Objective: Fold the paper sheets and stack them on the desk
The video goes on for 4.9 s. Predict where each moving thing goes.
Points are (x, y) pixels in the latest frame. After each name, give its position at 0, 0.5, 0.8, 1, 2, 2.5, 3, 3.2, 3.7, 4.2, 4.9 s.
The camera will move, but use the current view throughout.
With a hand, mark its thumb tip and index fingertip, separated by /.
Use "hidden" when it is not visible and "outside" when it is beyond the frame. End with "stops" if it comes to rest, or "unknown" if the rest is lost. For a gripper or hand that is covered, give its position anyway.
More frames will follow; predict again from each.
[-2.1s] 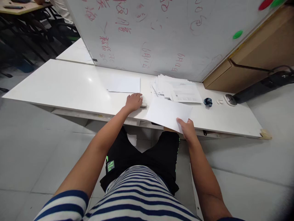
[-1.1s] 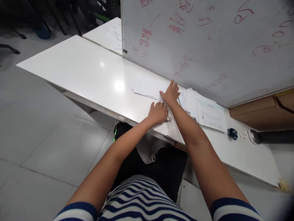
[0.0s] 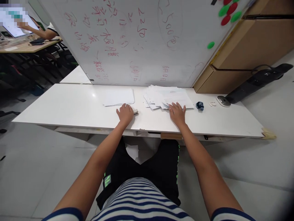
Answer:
printed paper set with blue header: (177, 99) (177, 101) (177, 98) (176, 97) (175, 97) (176, 98) (176, 97) (175, 96) (169, 104) (151, 130) (158, 129)
left hand: (129, 107)/(130, 107) (129, 108)/(131, 108) (130, 108)/(131, 108) (130, 108)/(130, 108) (130, 108)/(131, 108) (130, 108)/(131, 108) (130, 108)/(131, 108) (130, 108)/(131, 108) (134, 110)/(136, 109) (141, 133)/(140, 131) (138, 131)/(139, 128)
right hand: (171, 109)/(168, 106) (171, 109)/(169, 106) (169, 108)/(171, 101) (167, 108)/(170, 101) (167, 105)/(170, 100) (167, 106)/(170, 100) (168, 103)/(170, 100) (170, 101)/(172, 102) (167, 113)/(165, 108) (149, 150)/(146, 139) (174, 131)/(172, 128)

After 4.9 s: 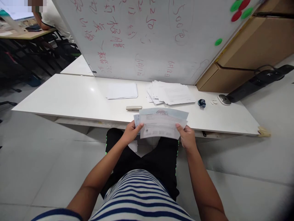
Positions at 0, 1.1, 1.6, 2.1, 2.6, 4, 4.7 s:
printed paper set with blue header: (162, 123) (162, 119) (155, 113) (149, 110) (148, 109) (159, 104) (151, 97)
left hand: (143, 124)/(143, 121) (140, 108)/(137, 103) (137, 98)/(133, 96) (139, 100)/(136, 96) (141, 102)/(140, 97) (137, 100)/(136, 97) (136, 100)/(136, 97)
right hand: (177, 125)/(175, 123) (171, 124)/(171, 123) (163, 118)/(164, 118) (157, 113)/(158, 111) (157, 114)/(158, 112) (166, 112)/(169, 108) (161, 102)/(163, 100)

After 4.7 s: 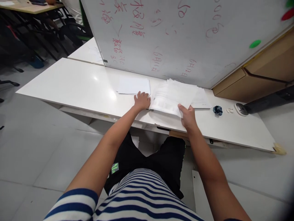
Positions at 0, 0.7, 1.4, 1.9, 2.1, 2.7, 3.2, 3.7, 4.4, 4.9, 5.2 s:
printed paper set with blue header: (172, 99) (131, 86) (135, 86) stops
text-printed paper set: (201, 99) (201, 99) (201, 99) (196, 97) (196, 98) (194, 98) (195, 98) (195, 98) (195, 98) (194, 97) (204, 110)
left hand: (149, 97)/(148, 95) (152, 99)/(150, 98) (149, 96)/(147, 99) (148, 96)/(146, 99) (148, 96)/(146, 99) (148, 96)/(146, 99) (148, 96)/(146, 99) (148, 96)/(146, 98) (148, 96)/(146, 99) (148, 96)/(146, 99) (155, 94)/(154, 96)
right hand: (179, 104)/(180, 102) (142, 90)/(148, 88) (190, 108)/(191, 101) (191, 108)/(188, 103) (192, 108)/(189, 103) (193, 108)/(190, 105) (188, 109)/(186, 105) (189, 108)/(186, 105) (189, 109)/(185, 105) (197, 108)/(194, 104) (224, 125)/(218, 121)

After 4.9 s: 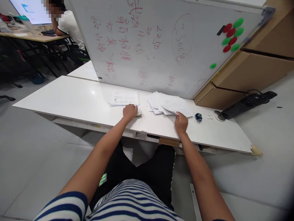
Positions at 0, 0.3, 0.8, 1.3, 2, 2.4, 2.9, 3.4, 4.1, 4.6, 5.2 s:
text-printed paper set: (177, 107) (183, 117) (169, 115) (161, 113) (157, 113) (154, 135) (152, 142) (157, 119) (166, 131) (157, 126) (150, 125)
left hand: (137, 106)/(136, 109) (140, 104)/(141, 106) (161, 110)/(160, 109) (155, 113)/(154, 109) (154, 118)/(152, 115) (147, 133)/(150, 133) (143, 138)/(144, 136) (150, 120)/(149, 118) (136, 109)/(138, 110) (143, 105)/(142, 102) (144, 109)/(143, 106)
right hand: (179, 115)/(177, 112) (195, 128)/(193, 125) (184, 114)/(185, 111) (166, 116)/(164, 115) (164, 121)/(162, 117) (159, 147)/(152, 135) (169, 149)/(164, 139) (164, 122)/(163, 120) (172, 136)/(173, 134) (163, 130)/(164, 128) (156, 129)/(157, 128)

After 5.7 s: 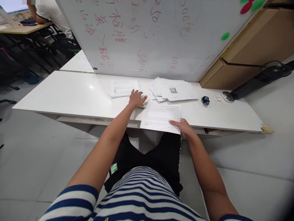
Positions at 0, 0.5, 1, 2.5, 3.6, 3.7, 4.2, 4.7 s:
text-printed paper set: (161, 118) (168, 123) (173, 113) (124, 89) stops
left hand: (146, 97)/(143, 94) (146, 97)/(143, 94) (146, 98)/(143, 95) (139, 95)/(139, 100) (168, 108)/(167, 102) (168, 108)/(167, 103) (167, 108)/(167, 103) (168, 104)/(169, 100)
right hand: (168, 121)/(169, 120) (177, 127)/(176, 123) (179, 118)/(181, 115) (176, 101)/(175, 93) (169, 102)/(169, 96) (169, 102)/(169, 97) (173, 99)/(170, 97) (196, 104)/(192, 109)

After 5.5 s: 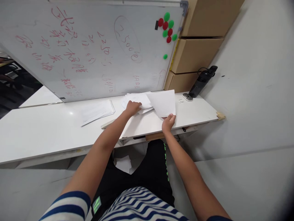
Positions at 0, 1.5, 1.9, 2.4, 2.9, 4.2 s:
paper set with QR code: (163, 103) (133, 145) (128, 121) (123, 123) (125, 123) (131, 129)
left hand: (141, 109)/(142, 106) (122, 155)/(126, 151) (117, 133)/(118, 130) (112, 127)/(112, 123) (117, 128)/(119, 127) (111, 119)/(115, 120)
right hand: (172, 114)/(168, 113) (149, 142)/(151, 137) (145, 122)/(149, 116) (134, 122)/(136, 115) (132, 124)/(133, 122) (139, 132)/(140, 130)

